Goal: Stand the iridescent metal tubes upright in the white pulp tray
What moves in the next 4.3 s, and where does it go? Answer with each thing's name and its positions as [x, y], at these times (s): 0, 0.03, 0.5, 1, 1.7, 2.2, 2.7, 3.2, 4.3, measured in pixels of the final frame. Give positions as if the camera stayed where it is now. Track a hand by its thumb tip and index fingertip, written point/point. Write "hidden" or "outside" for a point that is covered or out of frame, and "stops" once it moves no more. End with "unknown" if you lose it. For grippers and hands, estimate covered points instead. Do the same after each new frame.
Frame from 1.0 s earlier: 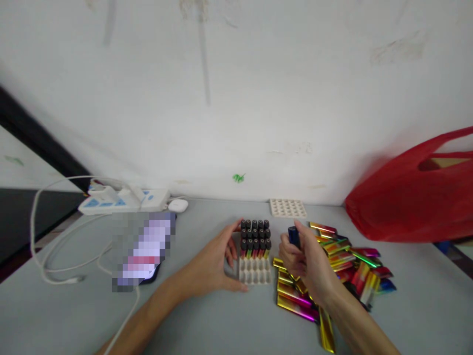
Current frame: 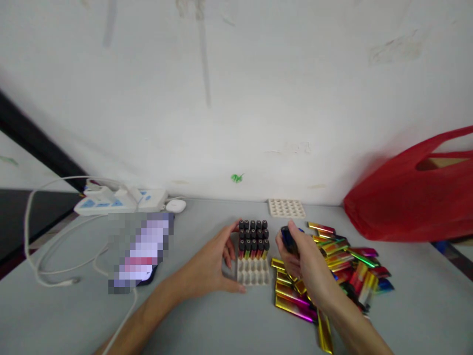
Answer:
blue-gold iridescent metal tube: [288, 240] [288, 240] [266, 247] [248, 270] [242, 259] stops
red-gold iridescent metal tube: [321, 228] [321, 228] [321, 228] [321, 228] [321, 228] [321, 228] [321, 228] [311, 227] [295, 229]
blue-gold iridescent metal tube: hidden hidden hidden [295, 239] [295, 239] [295, 239] [295, 239] [292, 240] [280, 242]

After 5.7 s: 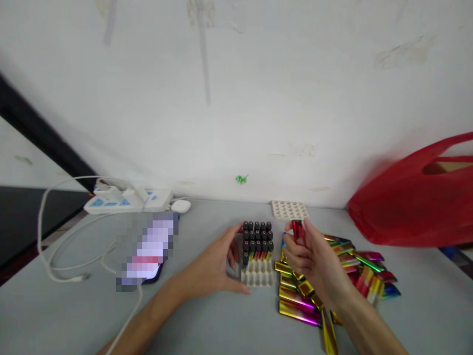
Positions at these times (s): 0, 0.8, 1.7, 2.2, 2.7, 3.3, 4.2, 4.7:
red-gold iridescent metal tube: [298, 233] [291, 249] [291, 251] [290, 253] [289, 249] [288, 244] [261, 268] [252, 260]
right hand: [297, 218]/[289, 237] [282, 232]/[297, 261] [280, 234]/[294, 263] [282, 239]/[291, 264] unknown

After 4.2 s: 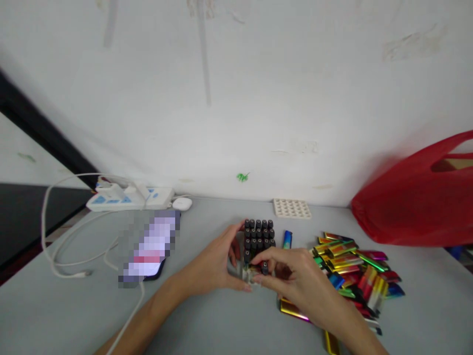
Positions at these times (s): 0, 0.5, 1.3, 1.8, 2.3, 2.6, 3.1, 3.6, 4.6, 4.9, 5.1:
red-gold iridescent metal tube: [262, 266] [254, 258] stops
magenta-gold iridescent metal tube: [296, 312] [296, 312] [292, 312] [273, 302] [297, 248] [292, 256] [283, 276] [281, 274] [283, 274] [279, 277] [274, 273]
right hand: [249, 277]/[250, 269] [264, 250]/[260, 244] [293, 309]/[286, 309] [270, 287]/[286, 284] [291, 259]/[280, 246] [288, 259]/[286, 274] [280, 253]/[289, 294] [276, 256]/[285, 293] [281, 251]/[284, 291] [276, 259]/[266, 279] [272, 275]/[263, 274]

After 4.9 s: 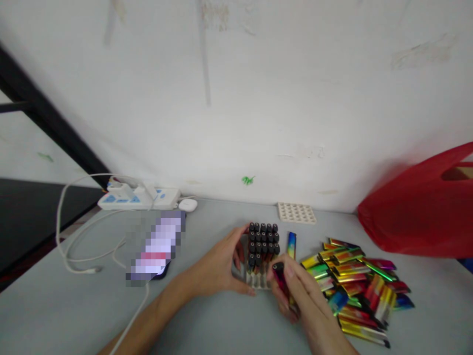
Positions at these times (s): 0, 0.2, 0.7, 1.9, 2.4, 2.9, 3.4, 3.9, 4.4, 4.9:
magenta-gold iridescent metal tube: [284, 282] [279, 277] [268, 271] [265, 261] stops
blue-gold iridescent metal tube: [291, 247] [291, 247] [291, 247] [289, 252] [292, 246] [300, 246] [305, 255] [304, 262] [300, 265] [304, 268]
right hand: [281, 264]/[270, 283] [277, 279]/[267, 278] [266, 281]/[263, 265] [294, 253]/[285, 252] [295, 250]/[288, 244] [291, 248]/[288, 250] [305, 240]/[296, 267] [301, 244]/[301, 280] [299, 247]/[301, 288] [302, 249]/[306, 287]

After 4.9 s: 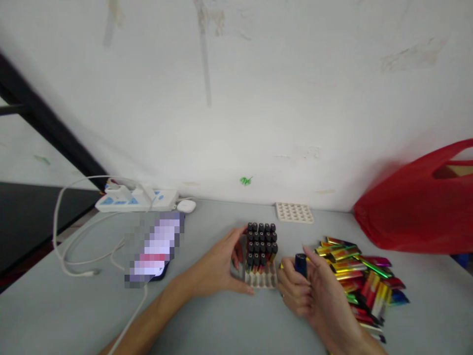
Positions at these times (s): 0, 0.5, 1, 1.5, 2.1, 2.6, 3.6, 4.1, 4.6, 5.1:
blue-gold iridescent metal tube: [301, 266] [298, 270] [295, 271] [299, 269] [290, 267] [276, 263] [269, 260] stops
green-gold iridescent metal tube: [284, 269] [284, 269] [284, 269] [284, 269] hidden hidden hidden [290, 270] [294, 259] [301, 236]
right hand: [298, 248]/[303, 285] [293, 252]/[299, 288] [292, 250]/[296, 289] [295, 253]/[300, 287] [291, 255]/[279, 271] [277, 266]/[270, 259] [283, 261]/[275, 252] [281, 268]/[286, 267] [295, 243]/[296, 251] [303, 238]/[294, 232]

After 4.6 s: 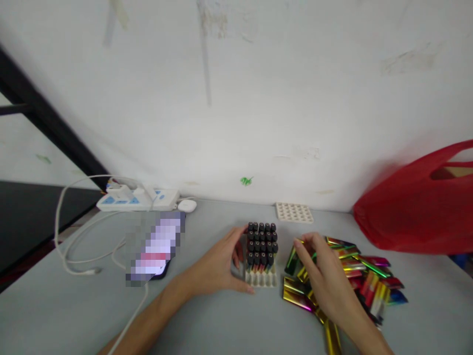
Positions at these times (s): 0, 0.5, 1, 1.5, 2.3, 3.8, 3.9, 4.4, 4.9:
green-gold iridescent metal tube: [294, 258] [301, 236] [309, 252] [301, 256] [299, 263] [292, 262] [288, 261] [278, 258] [278, 261]
right hand: [295, 242]/[296, 251] [303, 237]/[294, 232] [295, 247]/[287, 256] [298, 240]/[293, 263] [296, 250]/[304, 284] [293, 248]/[284, 257] [289, 251]/[282, 255] [280, 262]/[275, 256] [280, 264]/[276, 260]

